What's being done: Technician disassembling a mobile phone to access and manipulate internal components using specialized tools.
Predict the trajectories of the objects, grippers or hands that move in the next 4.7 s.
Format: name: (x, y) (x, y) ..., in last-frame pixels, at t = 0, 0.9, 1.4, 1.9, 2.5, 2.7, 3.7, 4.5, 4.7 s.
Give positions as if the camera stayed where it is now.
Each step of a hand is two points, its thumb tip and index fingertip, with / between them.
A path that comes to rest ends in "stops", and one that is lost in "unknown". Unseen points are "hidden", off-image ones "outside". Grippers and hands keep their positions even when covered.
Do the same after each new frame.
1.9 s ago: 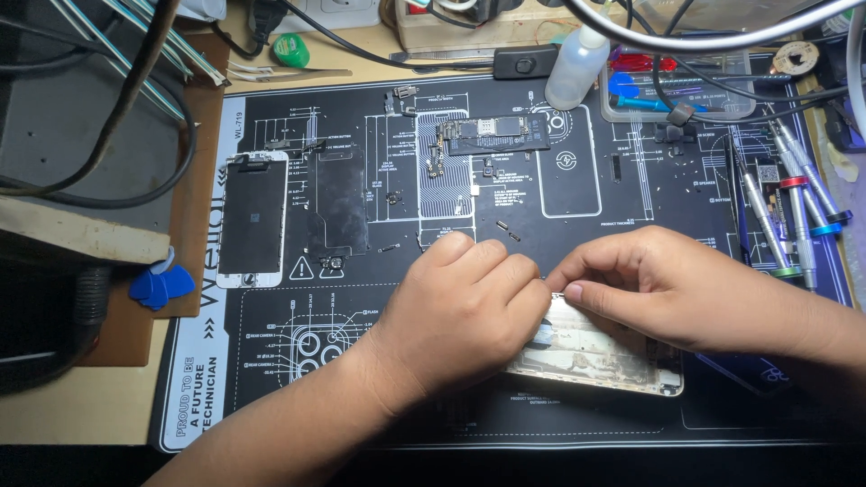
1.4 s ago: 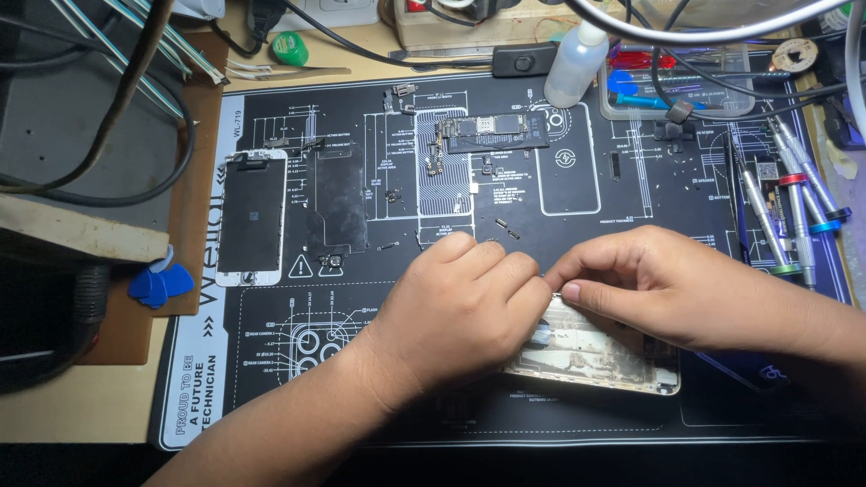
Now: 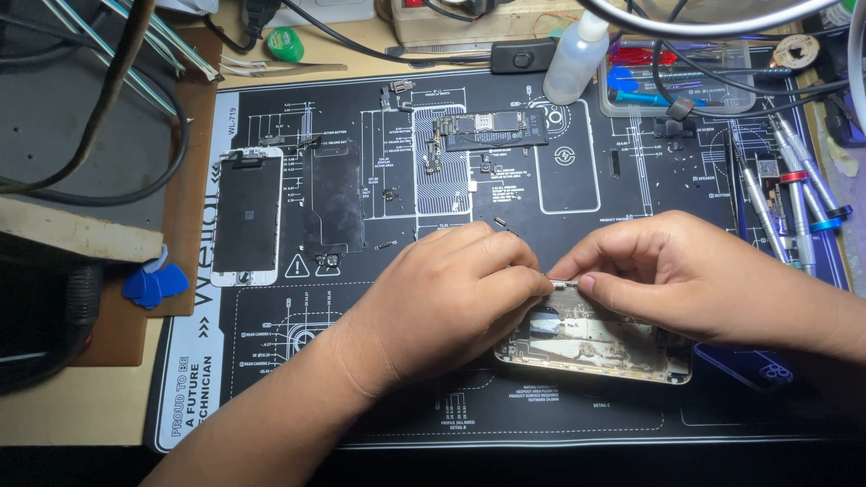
opened gold phone housing: (593, 335) (595, 340) (595, 340) (597, 333) (595, 333) (589, 334) (570, 329) stops
left hand: (533, 287)/(525, 291) (517, 266)/(500, 311) (524, 276)/(517, 296) (510, 274)/(531, 275) (518, 277)/(536, 285) (519, 291)/(539, 297) (509, 292)/(525, 290) (509, 299)/(521, 289) (512, 300)/(524, 290)
right hand: (576, 287)/(548, 298) (571, 289)/(544, 304) (570, 292)/(547, 300) (578, 290)/(548, 290) (578, 289)/(558, 289) (578, 297)/(559, 300) (798, 183)/(823, 206) (832, 217)/(812, 195) (779, 201)/(841, 202)

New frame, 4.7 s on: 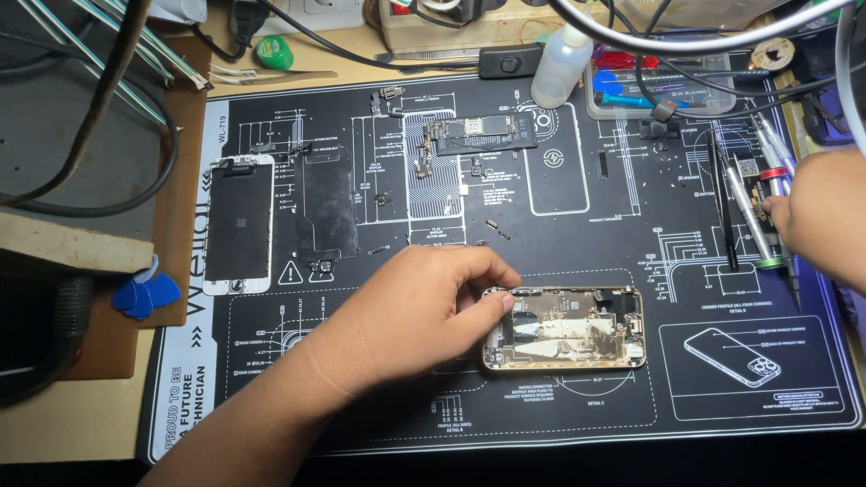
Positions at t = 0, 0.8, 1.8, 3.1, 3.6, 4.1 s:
silver precision screwdriver with red cap: (782, 223) (778, 214) (584, 307) (575, 309) stops
left hand: (505, 303)/(517, 293) (502, 381)/(516, 288) (513, 383)/(503, 300) stops
right hand: (763, 199)/(822, 199) (759, 228)/(802, 232) (618, 333)/(559, 290) (623, 325)/(547, 295) (615, 323)/(546, 296) (616, 324)/(546, 296)

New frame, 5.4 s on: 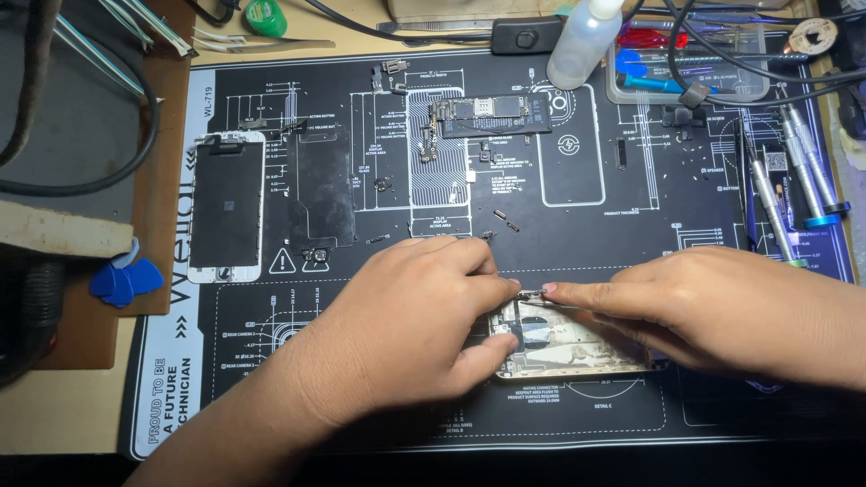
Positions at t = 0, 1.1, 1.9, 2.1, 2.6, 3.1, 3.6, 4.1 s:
left hand: (513, 348)/(510, 301) (507, 305)/(516, 298) (505, 305)/(516, 300) (505, 304)/(518, 298) (505, 307)/(518, 300) (506, 307)/(519, 300) (508, 306)/(523, 300) (525, 304)/(519, 299)
right hand: (622, 328)/(547, 295) (647, 332)/(555, 294) (631, 328)/(550, 286) (638, 326)/(551, 287) (634, 326)/(551, 287) (636, 325)/(551, 287) (626, 326)/(552, 287) (611, 327)/(547, 291)

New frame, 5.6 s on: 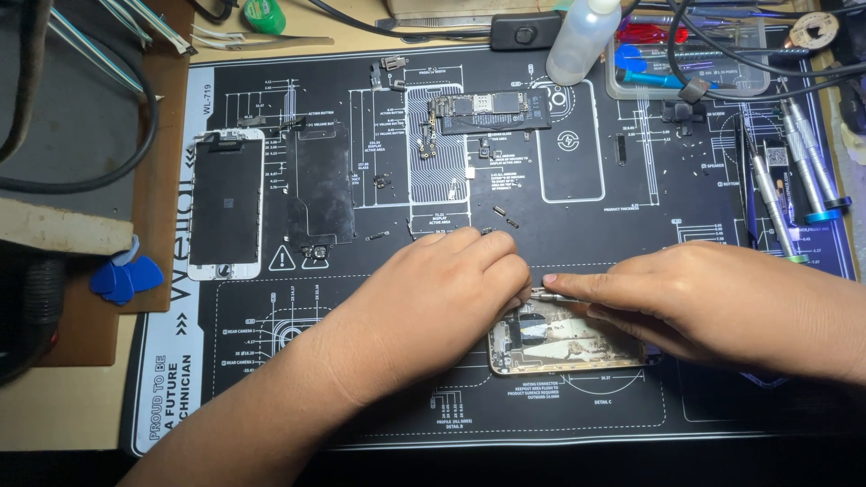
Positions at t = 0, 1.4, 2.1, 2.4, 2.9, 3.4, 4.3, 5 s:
left hand: (503, 296)/(499, 294) (495, 296)/(509, 293) (497, 287)/(487, 302) (492, 281)/(495, 300) (506, 288)/(502, 300) (505, 288)/(501, 299) (509, 292)/(501, 307) (504, 305)/(533, 277)

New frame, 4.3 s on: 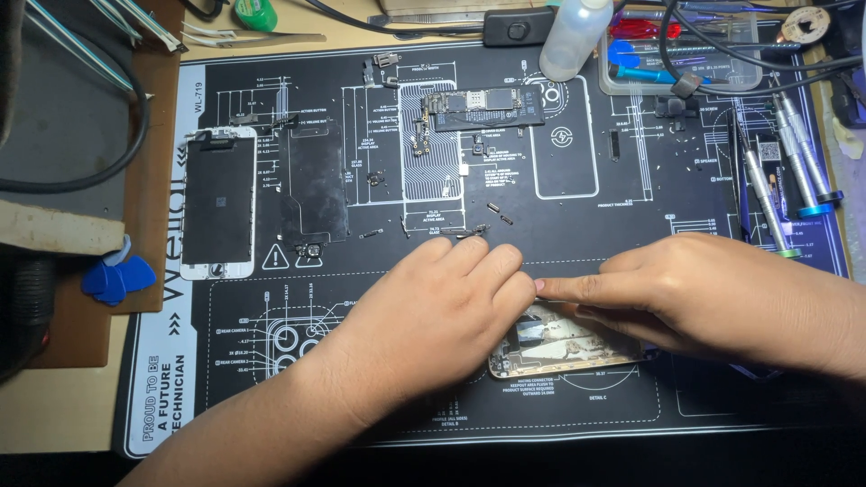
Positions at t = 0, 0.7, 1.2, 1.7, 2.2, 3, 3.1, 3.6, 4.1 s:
left hand: (503, 290)/(496, 305) (499, 303)/(527, 274) (506, 307)/(486, 307) (483, 290)/(483, 317) (504, 284)/(495, 308) (493, 286)/(492, 306) (493, 285)/(491, 306) (488, 287)/(487, 305) (488, 290)/(487, 305)

